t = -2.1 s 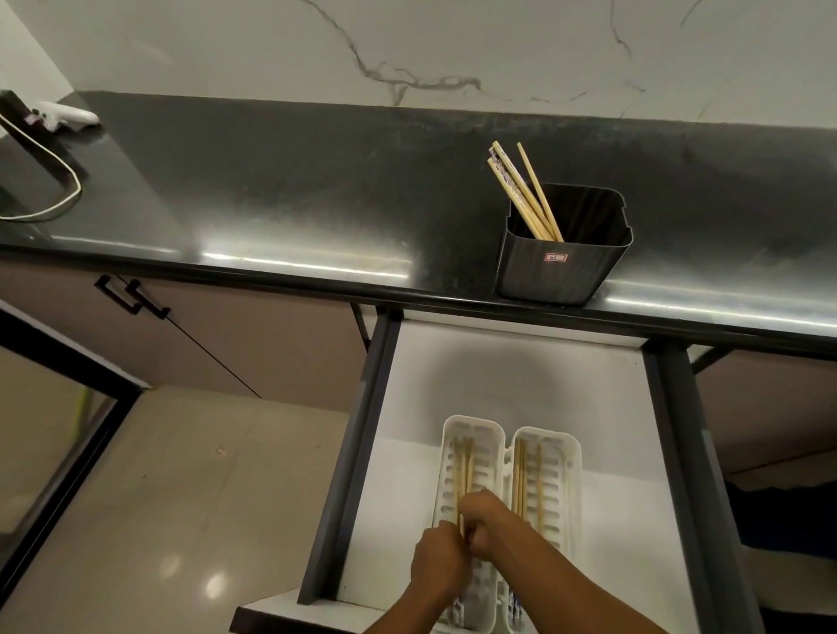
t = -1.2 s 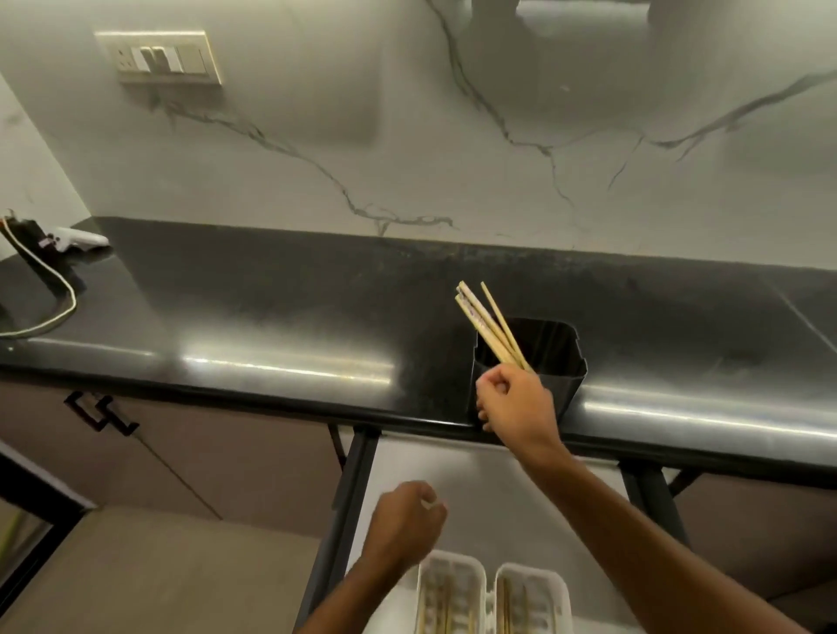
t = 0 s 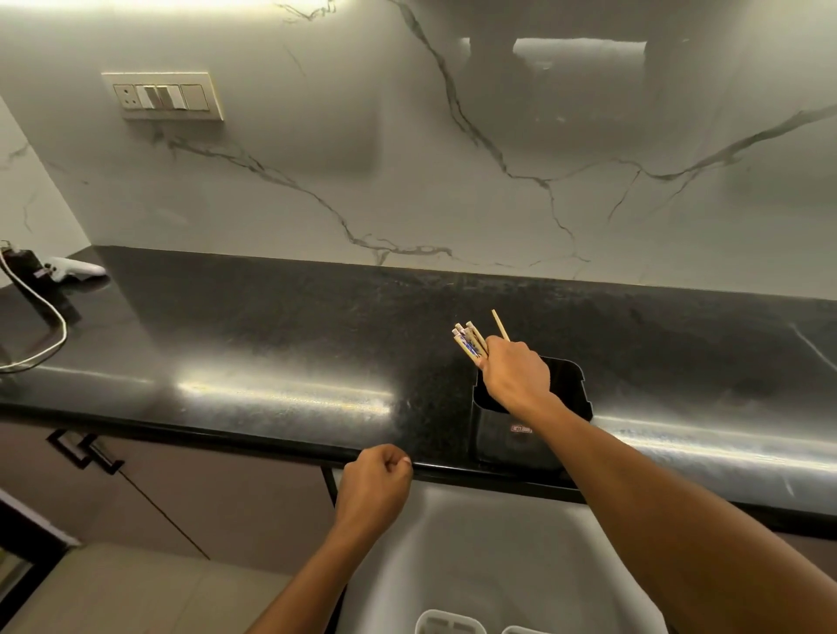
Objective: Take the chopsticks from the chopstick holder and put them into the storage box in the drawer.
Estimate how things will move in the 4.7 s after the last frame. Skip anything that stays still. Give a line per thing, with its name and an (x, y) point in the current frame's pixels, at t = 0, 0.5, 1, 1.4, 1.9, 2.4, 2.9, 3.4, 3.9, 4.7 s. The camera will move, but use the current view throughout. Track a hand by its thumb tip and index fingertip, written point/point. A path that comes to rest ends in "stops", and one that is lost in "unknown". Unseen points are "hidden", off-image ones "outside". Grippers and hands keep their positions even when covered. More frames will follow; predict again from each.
bunch of blue-patterned wooden chopsticks: (489, 369) (526, 310) (453, 397) (434, 443) (432, 457) (430, 447) (379, 436) (368, 413) (377, 410) (412, 439)
left hand: (406, 458)/(417, 471) (411, 442)/(425, 455) (459, 423)/(477, 421) (442, 471)/(461, 474) (430, 467)/(463, 477) (431, 482)/(452, 496) (390, 454)/(406, 460) (383, 420)/(399, 411) (386, 432)/(397, 420) (415, 471)/(429, 464)
right hand: (482, 356)/(487, 356) (509, 259)/(512, 263) (435, 320)/(436, 339) (423, 368)/(412, 382) (425, 380)/(411, 388) (424, 358)/(422, 356) (474, 311)/(474, 308) (410, 464)/(416, 466) (410, 465)/(415, 476) (411, 373)/(398, 357)

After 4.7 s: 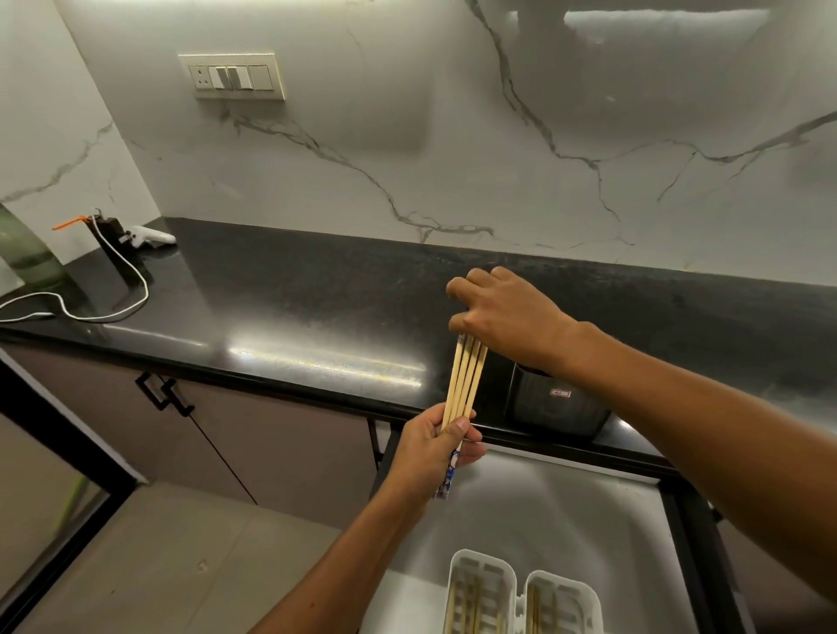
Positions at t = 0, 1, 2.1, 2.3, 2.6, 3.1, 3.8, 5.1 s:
bunch of blue-patterned wooden chopsticks: (460, 392) (438, 361) (450, 355) (466, 342) (466, 337) (460, 343) (473, 533) outside
left hand: (464, 418)/(476, 413) (447, 381)/(462, 376) (449, 376)/(464, 371) (459, 371)/(474, 370) (470, 366)/(474, 366) (460, 371)/(465, 382) (485, 573)/(486, 569) outside
right hand: (465, 331)/(452, 317) (448, 396)/(448, 398) (454, 350)/(463, 339) (454, 326)/(460, 325) (460, 324)/(462, 323) (457, 342)/(458, 351) (468, 507)/(468, 521) (493, 622)/outside

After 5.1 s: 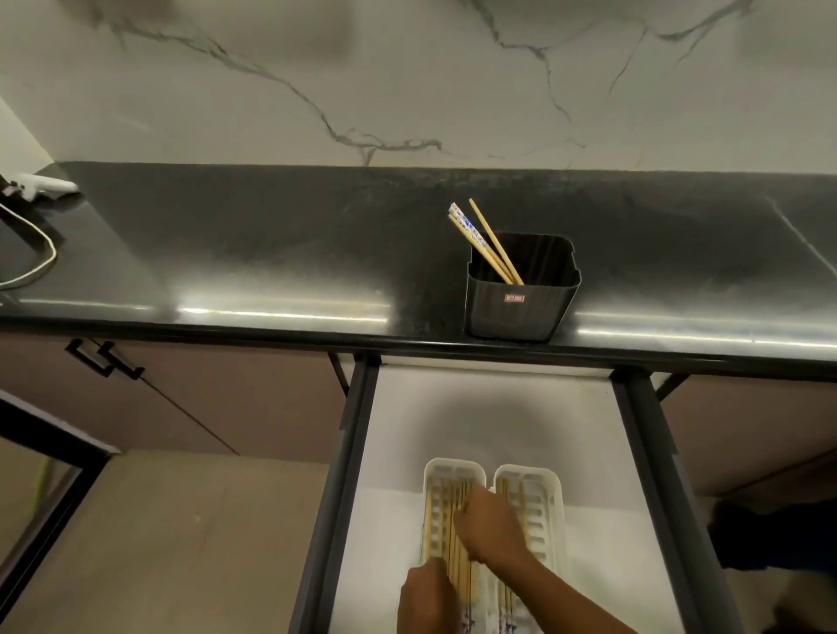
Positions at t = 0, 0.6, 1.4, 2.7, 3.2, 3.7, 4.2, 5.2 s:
bunch of blue-patterned wooden chopsticks: (458, 556) (455, 503) stops
bunch of blue-patterned wooden chopsticks: (496, 259) (494, 255) (501, 243) (463, 328) (411, 310) (431, 290) (430, 308) (419, 264)
left hand: (442, 552)/(442, 545) (434, 357)/(447, 369) (425, 341)/(439, 344) (472, 357)/(484, 368) (422, 339)/(434, 344) (440, 319)/(456, 318) (436, 342)/(444, 336) (424, 296)/(437, 295)
right hand: (465, 512)/(463, 523) (503, 252)/(508, 246) (498, 255)/(502, 248) (474, 251)/(433, 230) (510, 174)/(505, 168) (444, 335)/(444, 343) (436, 273)/(427, 251) (430, 295)/(432, 289)

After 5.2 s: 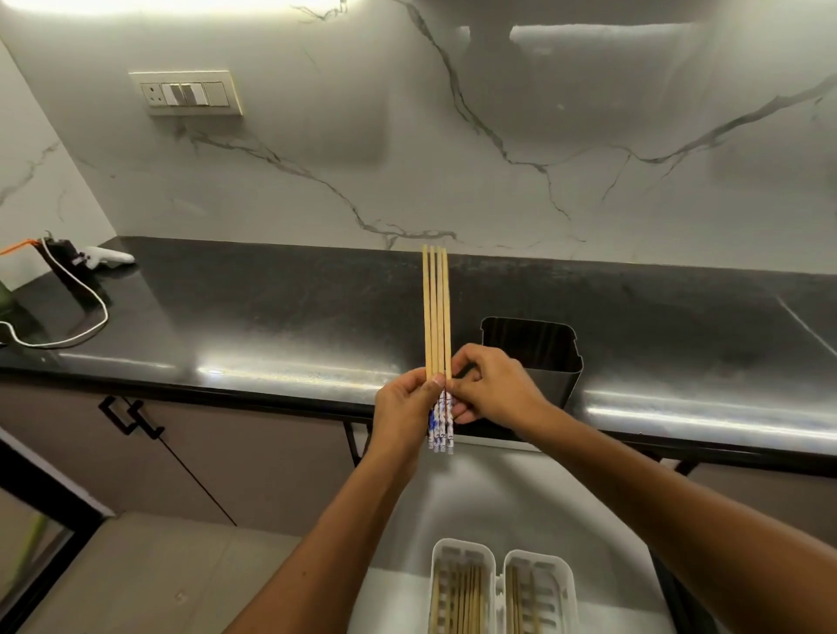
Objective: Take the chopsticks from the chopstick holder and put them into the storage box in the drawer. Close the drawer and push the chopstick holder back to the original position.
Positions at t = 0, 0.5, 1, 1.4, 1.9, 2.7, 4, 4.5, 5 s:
kitchen drawer with white interior: (507, 549) (507, 549) (507, 549) (507, 549) (507, 549) (507, 549) outside outside (512, 540)
bunch of blue-patterned wooden chopsticks: (438, 349) (455, 341) (439, 321) (430, 323) (428, 334) outside outside stops
left hand: (441, 377)/(453, 377) (438, 379)/(445, 354) (440, 355)/(453, 347) (425, 354)/(431, 361) (426, 368)/(429, 380) outside outside outside (464, 623)/(449, 610)
right hand: (447, 377)/(449, 372) (432, 353)/(433, 364) (430, 307)/(430, 310) (422, 319)/(422, 329) (421, 339)/(423, 349) outside outside outside outside/(573, 633)

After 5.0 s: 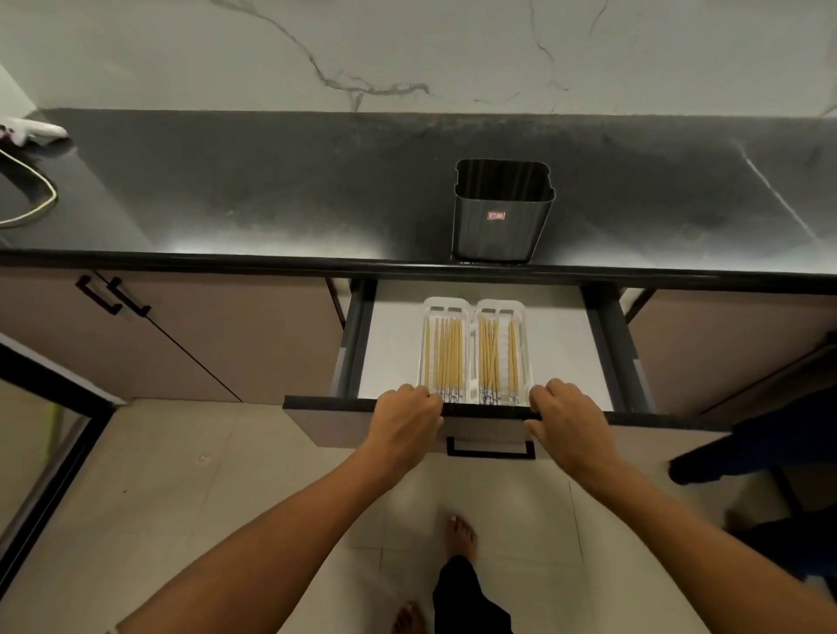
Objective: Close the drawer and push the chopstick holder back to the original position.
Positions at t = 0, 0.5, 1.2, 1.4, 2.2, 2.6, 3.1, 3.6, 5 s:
black chopstick holder: (501, 212) (501, 212) (501, 212) (501, 212) (501, 212) (501, 212) (501, 212) (495, 210) (480, 94)
kitchen drawer with white interior: (484, 346) (481, 302) (477, 297) (478, 296) (483, 305) (483, 305) (483, 305) (483, 305) hidden
left hand: (444, 409)/(431, 404) (434, 345)/(430, 324) (425, 309)/(423, 299) (422, 309)/(419, 296) (418, 190)/(397, 154) outside outside (482, 133)/(465, 175) (450, 39)/(461, 69)
right hand: (523, 422)/(532, 410) (517, 349)/(515, 338) (520, 322)/(517, 289) (513, 321)/(515, 287) (509, 230)/(518, 221) outside outside (536, 126)/(540, 168) (510, 32)/(512, 61)

